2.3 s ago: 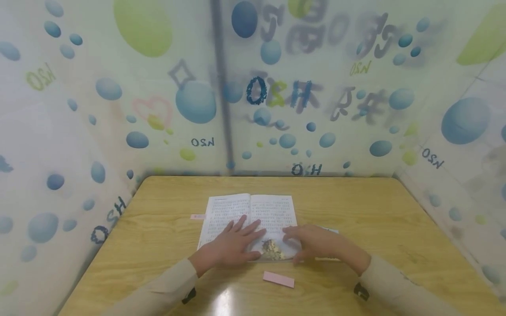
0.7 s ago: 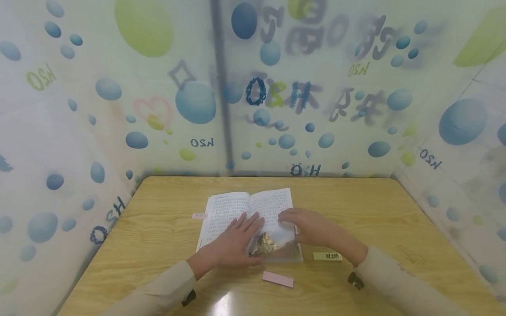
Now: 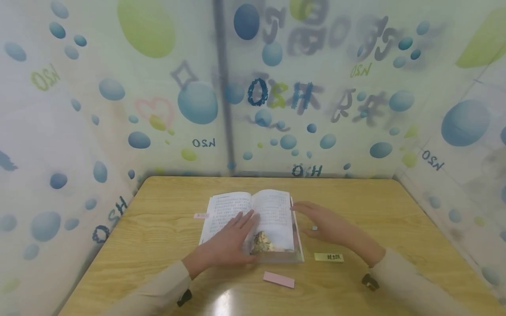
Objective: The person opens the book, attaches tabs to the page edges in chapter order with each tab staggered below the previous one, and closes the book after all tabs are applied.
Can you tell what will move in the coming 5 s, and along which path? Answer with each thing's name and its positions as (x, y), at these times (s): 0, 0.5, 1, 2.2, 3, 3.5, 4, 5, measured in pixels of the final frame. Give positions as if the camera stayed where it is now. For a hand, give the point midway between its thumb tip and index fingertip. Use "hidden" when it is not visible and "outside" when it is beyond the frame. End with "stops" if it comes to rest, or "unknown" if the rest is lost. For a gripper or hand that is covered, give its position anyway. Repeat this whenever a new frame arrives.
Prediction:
left hand: (254, 235) (233, 218) (209, 214) (253, 237) unknown
right hand: (292, 221) (298, 226) (287, 242) (285, 251) (285, 239) (288, 237) (299, 230) (286, 250)

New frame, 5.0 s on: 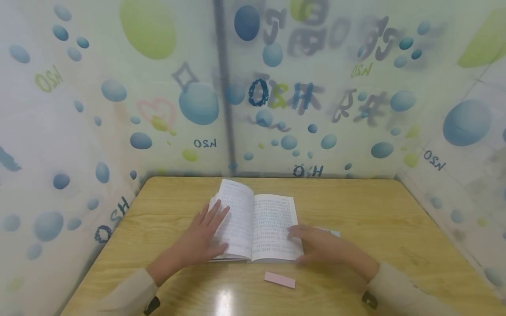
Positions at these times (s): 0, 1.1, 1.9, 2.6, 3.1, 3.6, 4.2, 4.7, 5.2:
left hand: (224, 226) (260, 244) (267, 243) (252, 230) (224, 216) (217, 226) (238, 240) (252, 240) (254, 230)
right hand: (286, 250) (287, 250) (288, 239) (296, 232) (294, 236) (287, 244) (276, 253) (267, 253) (267, 253)

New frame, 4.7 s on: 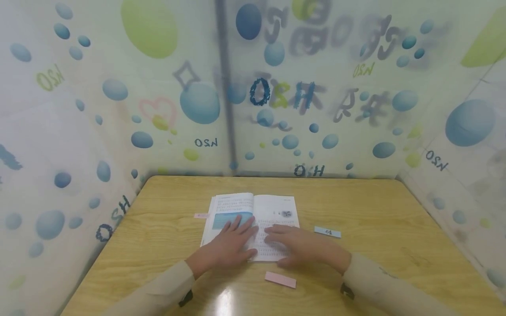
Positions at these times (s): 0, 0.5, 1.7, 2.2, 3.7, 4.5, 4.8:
left hand: (253, 239) (255, 230) (253, 221) (255, 207) (259, 232) (261, 248) (260, 233)
right hand: (267, 252) (268, 253) (283, 240) (278, 251) (278, 252) (286, 254) (294, 250)

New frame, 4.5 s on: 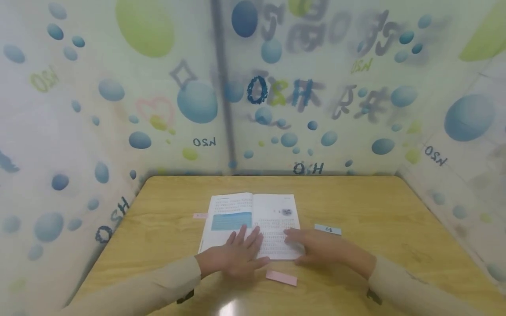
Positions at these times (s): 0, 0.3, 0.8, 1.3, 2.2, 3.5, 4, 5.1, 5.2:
blue sticky tab pad: (327, 229) (327, 229) (328, 229) (327, 228) (312, 218) (282, 224) (276, 224) stops
left hand: (261, 247) (259, 232) (260, 229) unknown
right hand: (286, 252) (294, 248) (325, 227) (328, 233) (312, 221) (282, 227) stops

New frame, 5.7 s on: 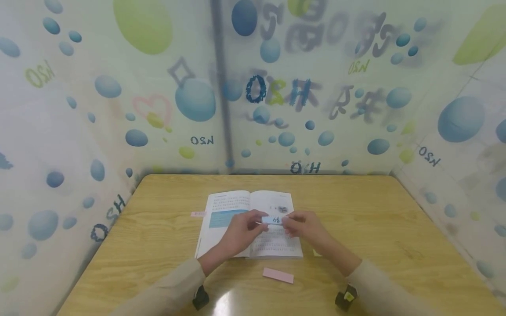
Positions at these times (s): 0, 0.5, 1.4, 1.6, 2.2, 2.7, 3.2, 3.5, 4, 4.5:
blue sticky tab pad: (274, 220) (273, 221) (269, 226) (269, 226) (270, 229) (287, 244) (296, 262) (292, 263) stops
single blue sticky tab: hidden hidden (269, 222) (271, 221) (279, 213) (290, 206) stops
left hand: (264, 222) (263, 223) (263, 228) (262, 228) (261, 231) (278, 244) (286, 262) (280, 261) (263, 254) (254, 242)
right hand: (278, 221) (278, 220) (268, 219) (270, 220) (286, 212) (296, 205) (296, 208) (295, 209) (296, 208) (299, 207)

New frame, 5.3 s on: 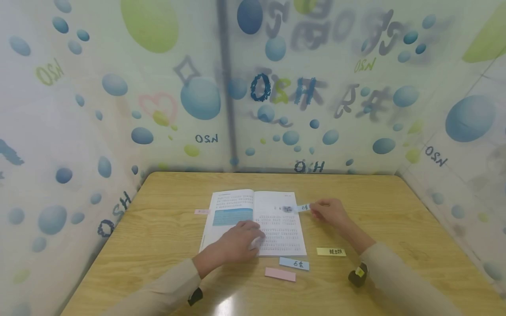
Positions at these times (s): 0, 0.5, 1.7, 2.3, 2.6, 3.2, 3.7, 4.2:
single blue sticky tab: (300, 208) (302, 216) (304, 217) (303, 217) (303, 217) (303, 217) (303, 214) (303, 213)
left hand: (256, 243) (258, 241) (289, 205) (288, 209) (287, 213) (277, 233) (262, 246) (252, 243)
right hand: (307, 207) (309, 214) (309, 216) (309, 217) (308, 217) (310, 217) (319, 208) (305, 202)

